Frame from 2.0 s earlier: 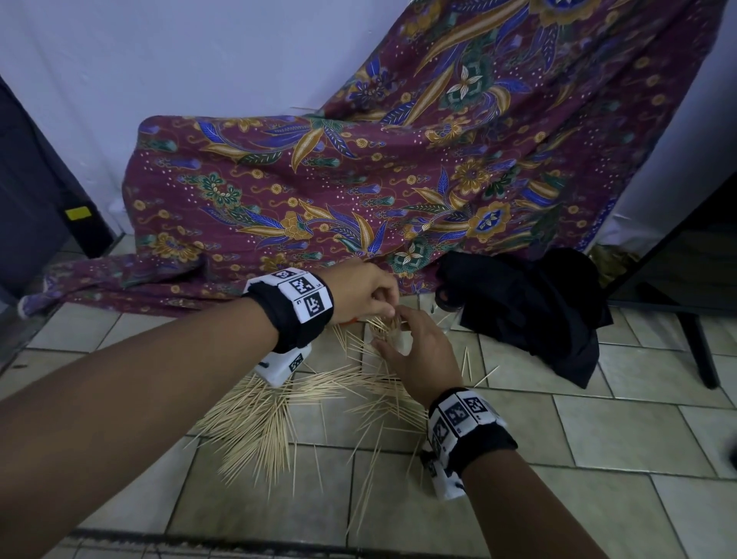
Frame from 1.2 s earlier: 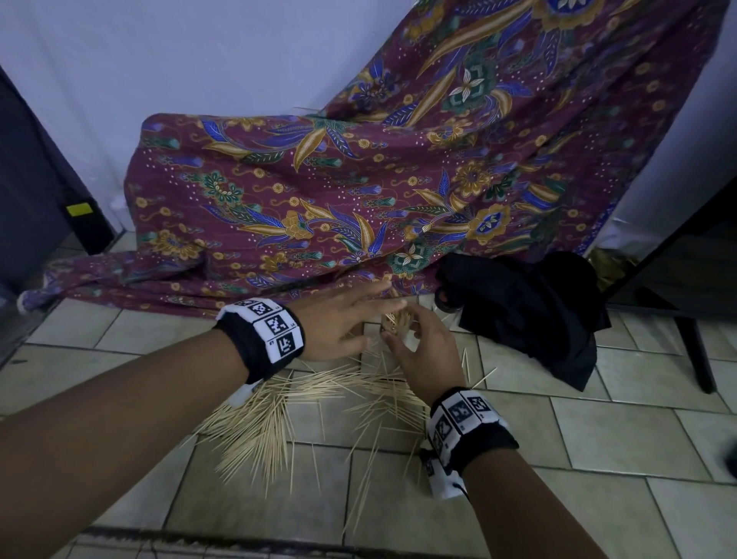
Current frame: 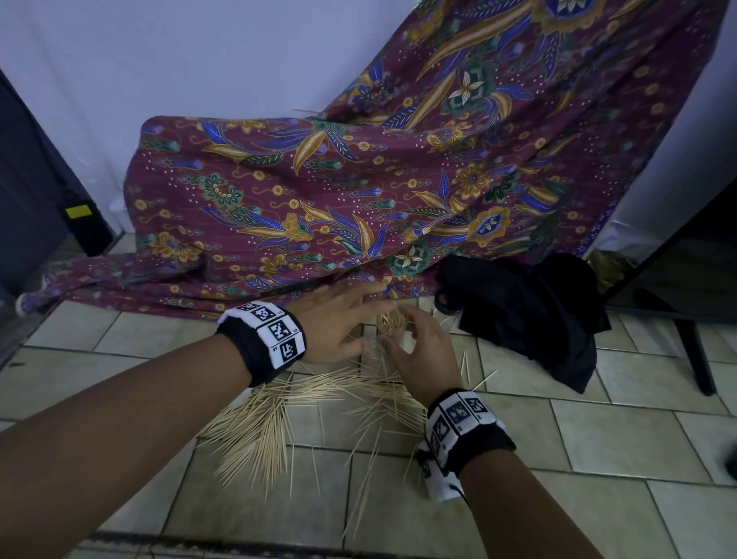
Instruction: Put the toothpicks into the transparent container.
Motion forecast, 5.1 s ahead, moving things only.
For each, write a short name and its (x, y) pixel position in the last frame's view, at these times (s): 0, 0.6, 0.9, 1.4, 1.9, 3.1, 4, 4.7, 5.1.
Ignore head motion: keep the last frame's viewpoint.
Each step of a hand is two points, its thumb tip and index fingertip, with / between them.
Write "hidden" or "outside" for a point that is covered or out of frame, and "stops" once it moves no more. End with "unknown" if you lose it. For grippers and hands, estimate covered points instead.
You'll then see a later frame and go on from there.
transparent toothpick container: (395, 327) (393, 330) (383, 328) (324, 341) (313, 344) stops
bunch of toothpicks: hidden hidden hidden hidden (247, 402) (248, 383) (243, 344) (279, 299) (294, 294)
left hand: (367, 339)/(394, 301) (363, 343)/(392, 309) (346, 331)/(369, 292) (276, 400)/(271, 348) (264, 425)/(234, 386) (226, 402)/(231, 397) (252, 357)/(245, 361) (287, 298)/(285, 298) (299, 287)/(298, 283)
right hand: (381, 333)/(398, 306) (381, 335)/(396, 307) (370, 338)/(385, 309) (310, 357)/(317, 320) (300, 360)/(307, 324) (300, 358)/(310, 322) stops

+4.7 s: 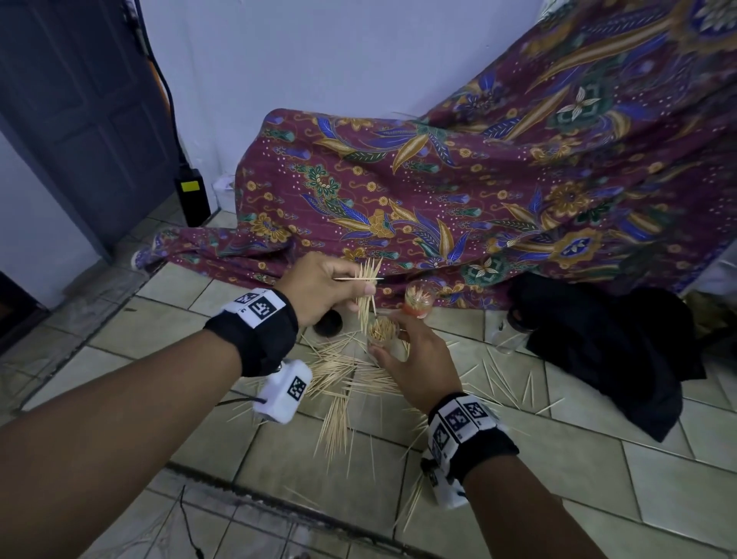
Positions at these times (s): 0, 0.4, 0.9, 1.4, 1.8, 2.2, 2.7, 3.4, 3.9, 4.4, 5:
bunch of toothpicks: (367, 288) (379, 285) (390, 314) (389, 322) (389, 325) (389, 324) (391, 317) (391, 323) hidden hidden hidden
left hand: (377, 288)/(372, 288) (386, 280)/(384, 276) (399, 315)/(398, 310) (394, 329)/(395, 323) (380, 323)/(379, 316) (384, 314)/(387, 304) (403, 323)/(417, 306) (391, 311)/(394, 312) (380, 336)/(402, 320) (371, 332)/(396, 301) (366, 344)/(392, 319)
right hand: (372, 347)/(387, 314) (376, 349)/(389, 314) (376, 346)/(390, 321) (376, 347)/(393, 318) (378, 346)/(396, 317) (376, 346)/(392, 320) (377, 346)/(393, 319) (381, 341)/(398, 308) (383, 338)/(402, 307) (383, 340)/(400, 307) (381, 345)/(394, 311)

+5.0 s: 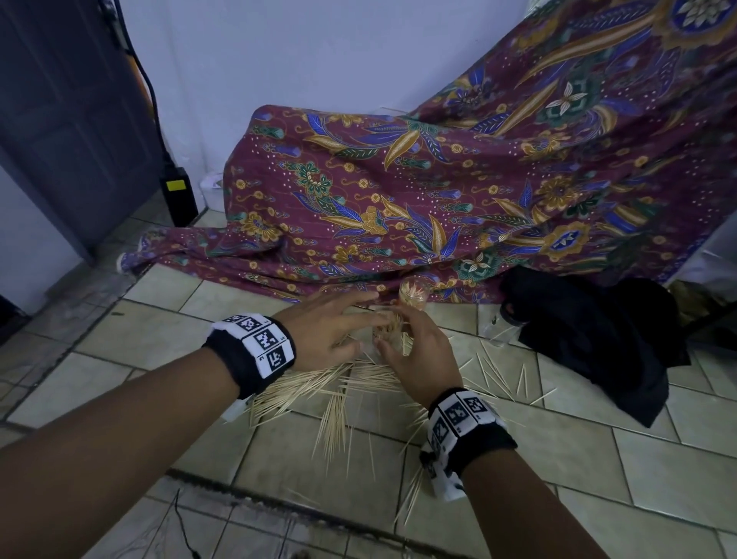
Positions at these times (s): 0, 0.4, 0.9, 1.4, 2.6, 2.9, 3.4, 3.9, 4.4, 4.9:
bunch of toothpicks: hidden (285, 390) (299, 384) (305, 360) (362, 317) (367, 322) (383, 322) stops
left hand: (363, 342)/(387, 316) (330, 366)/(323, 313) (304, 402)/(302, 363) (287, 366)/(313, 360) (343, 303)/(337, 309) (356, 299)/(351, 301) (379, 319)/(388, 306) (382, 315)/(384, 313) (379, 297)/(394, 291) (381, 310)/(388, 313)

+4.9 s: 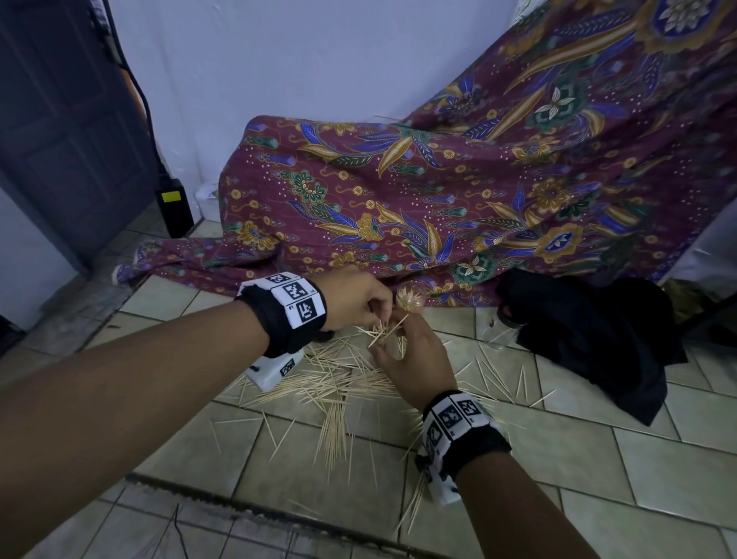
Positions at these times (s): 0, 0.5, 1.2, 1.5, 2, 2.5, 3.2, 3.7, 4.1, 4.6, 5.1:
left hand: (379, 316)/(386, 319) (403, 327)/(412, 313) (391, 317)/(397, 308) (377, 332)/(385, 324) (399, 320)/(399, 317) (377, 314)/(379, 315) (379, 327)/(399, 299) (364, 334)/(392, 306) (361, 337)/(382, 301) (361, 342)/(389, 312) (323, 400)/(308, 357)

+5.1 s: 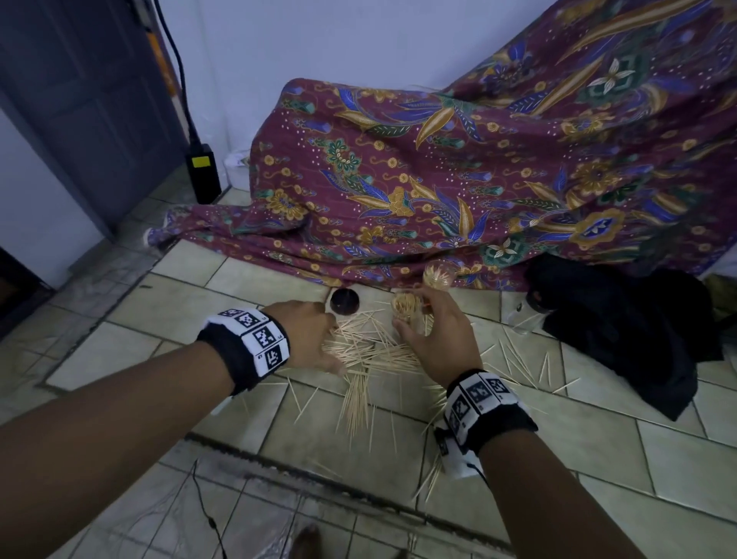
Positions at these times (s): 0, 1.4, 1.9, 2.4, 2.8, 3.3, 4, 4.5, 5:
bunch of toothpicks: (356, 398) (351, 389) (339, 342) (351, 295) (386, 257) (407, 256) (410, 299) stops
left hand: (348, 370)/(332, 328) (347, 368)/(335, 357) (336, 353)/(328, 361) (355, 307)/(340, 317) (393, 267)/(384, 278) (414, 263)/(410, 270) (409, 303)/(409, 289) (413, 300)/(415, 292) (417, 289)/(419, 283)
right hand: (397, 322)/(412, 294) (383, 330)/(397, 300) (386, 329)/(399, 298) (388, 327)/(403, 294) (389, 327)/(404, 294) (394, 326)/(407, 293) stops

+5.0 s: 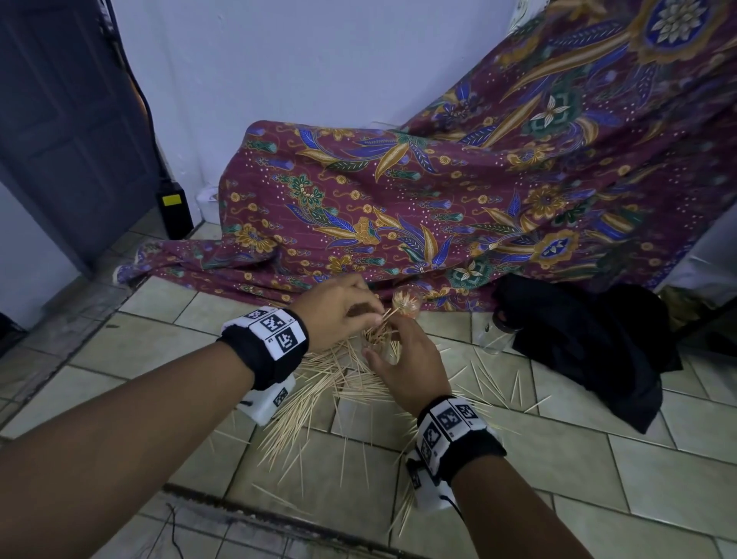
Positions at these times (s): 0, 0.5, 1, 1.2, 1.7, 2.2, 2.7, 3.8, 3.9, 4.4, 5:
bunch of toothpicks: hidden hidden hidden hidden hidden hidden (293, 413) (295, 409) (308, 391) (323, 373) (349, 329)
left hand: (381, 317)/(384, 310) (391, 311)/(397, 310) (382, 331)/(390, 320) (388, 342)/(393, 336) (381, 314)/(388, 305) (366, 360)/(386, 315) (360, 359)/(376, 319) (322, 396)/(304, 374) (312, 384)/(307, 377) (312, 373)/(318, 370) (340, 325)/(327, 333)

